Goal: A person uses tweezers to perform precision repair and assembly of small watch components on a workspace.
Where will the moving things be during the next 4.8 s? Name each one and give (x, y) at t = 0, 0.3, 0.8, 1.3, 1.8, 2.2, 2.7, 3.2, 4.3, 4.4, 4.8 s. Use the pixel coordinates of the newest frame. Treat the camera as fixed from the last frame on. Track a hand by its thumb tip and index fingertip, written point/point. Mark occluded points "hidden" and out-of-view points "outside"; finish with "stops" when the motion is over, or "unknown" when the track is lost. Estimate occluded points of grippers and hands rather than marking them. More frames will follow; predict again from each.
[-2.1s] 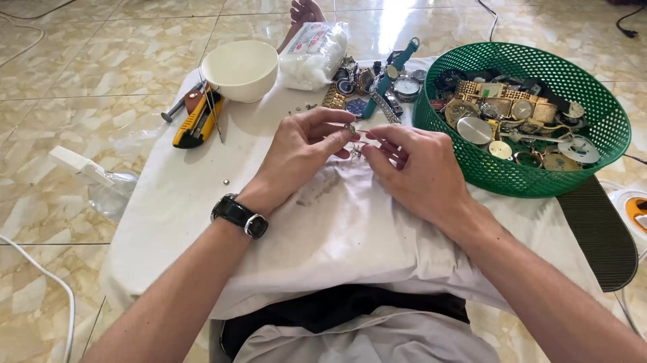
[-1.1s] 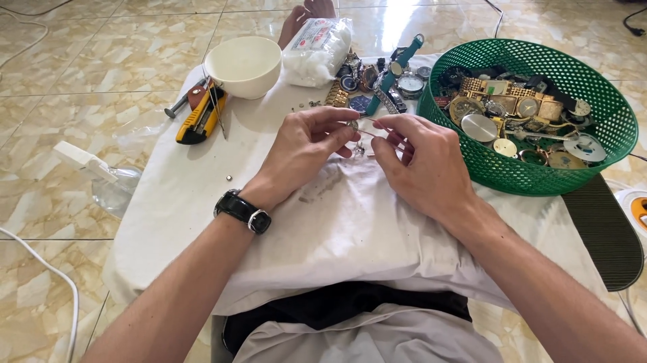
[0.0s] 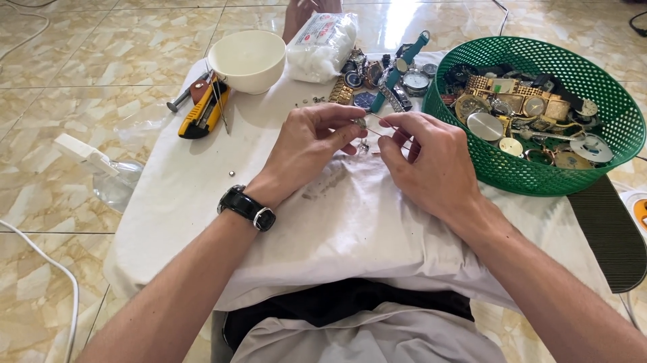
right hand: (386, 136)/(380, 123) (386, 137)/(378, 123) (383, 142)/(376, 129) (381, 143)/(373, 134) (383, 144)/(374, 131) (385, 142)/(374, 124) stops

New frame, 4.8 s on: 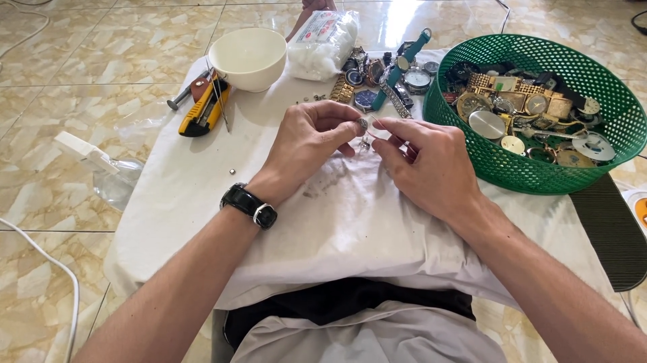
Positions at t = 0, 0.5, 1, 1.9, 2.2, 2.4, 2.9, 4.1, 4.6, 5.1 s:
right hand: (381, 142)/(373, 122) (378, 141)/(371, 127) (379, 145)/(365, 130) (380, 144)/(364, 133) (381, 144)/(367, 134) (376, 147)/(364, 138) (376, 144)/(362, 135) (375, 144)/(361, 132) (377, 143)/(370, 131) (370, 141)/(359, 129)

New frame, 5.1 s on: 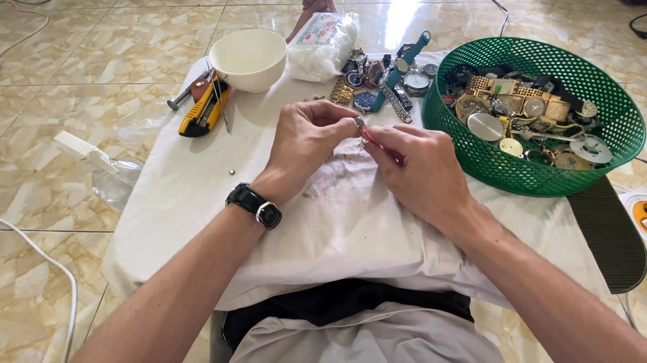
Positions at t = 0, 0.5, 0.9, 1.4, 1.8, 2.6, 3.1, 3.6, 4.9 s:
red tweezers: (385, 148) (386, 149) (387, 139) (386, 137) (388, 133) (386, 141) stops
right hand: (370, 142)/(359, 130) (371, 142)/(358, 135) (373, 141)/(365, 134) (378, 140)/(364, 139) (379, 137)/(367, 136) (376, 137)/(366, 135) (374, 140)/(363, 142) (377, 138)/(365, 141) (374, 138)/(364, 134)

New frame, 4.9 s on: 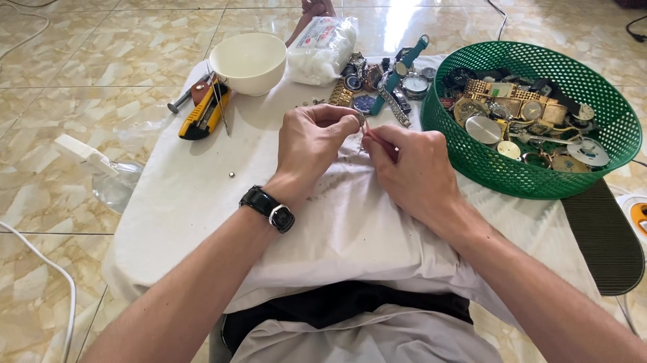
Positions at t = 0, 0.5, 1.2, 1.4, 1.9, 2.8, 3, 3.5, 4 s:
red tweezers: (383, 143) (386, 139) (386, 134) (391, 130) (404, 133) (397, 124) (394, 124) (391, 132) (391, 130)
right hand: (373, 141)/(363, 137) (374, 136)/(367, 134) (376, 130)/(368, 131) (372, 134)/(373, 125) (389, 137)/(382, 128) (391, 129)/(387, 111) (395, 127)/(385, 116) (390, 132)/(382, 123) (394, 128)/(385, 121)

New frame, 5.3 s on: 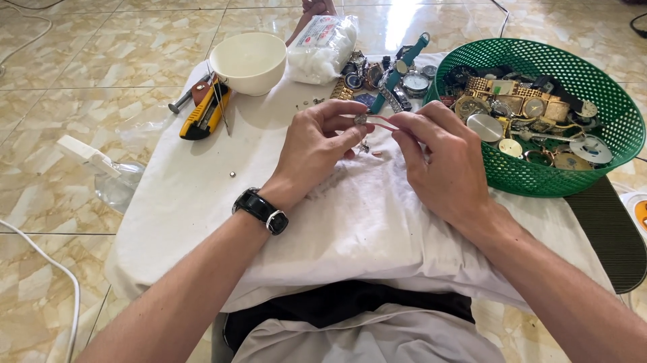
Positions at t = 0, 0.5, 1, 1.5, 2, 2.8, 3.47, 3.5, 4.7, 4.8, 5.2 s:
red tweezers: (394, 127) (396, 131) (395, 130) (394, 130) (399, 129) (405, 139) (395, 146) stops
left hand: (365, 132)/(370, 106) (370, 141)/(368, 118) (369, 141)/(365, 119) (371, 138)/(361, 118) (368, 133)/(356, 114) (349, 133)/(351, 131) (342, 138)/(350, 133) (341, 139)/(350, 133) (356, 143)/(359, 136) (357, 141)/(360, 135) (357, 136)/(360, 132)
right hand: (395, 129)/(389, 119) (393, 129)/(387, 124) (394, 129)/(388, 125) (395, 129)/(391, 122) (399, 128)/(393, 121) (392, 136)/(390, 130) (390, 145)/(381, 140) (391, 144)/(381, 140) (392, 143)/(381, 137) (393, 142)/(382, 137) (393, 139)/(383, 132)

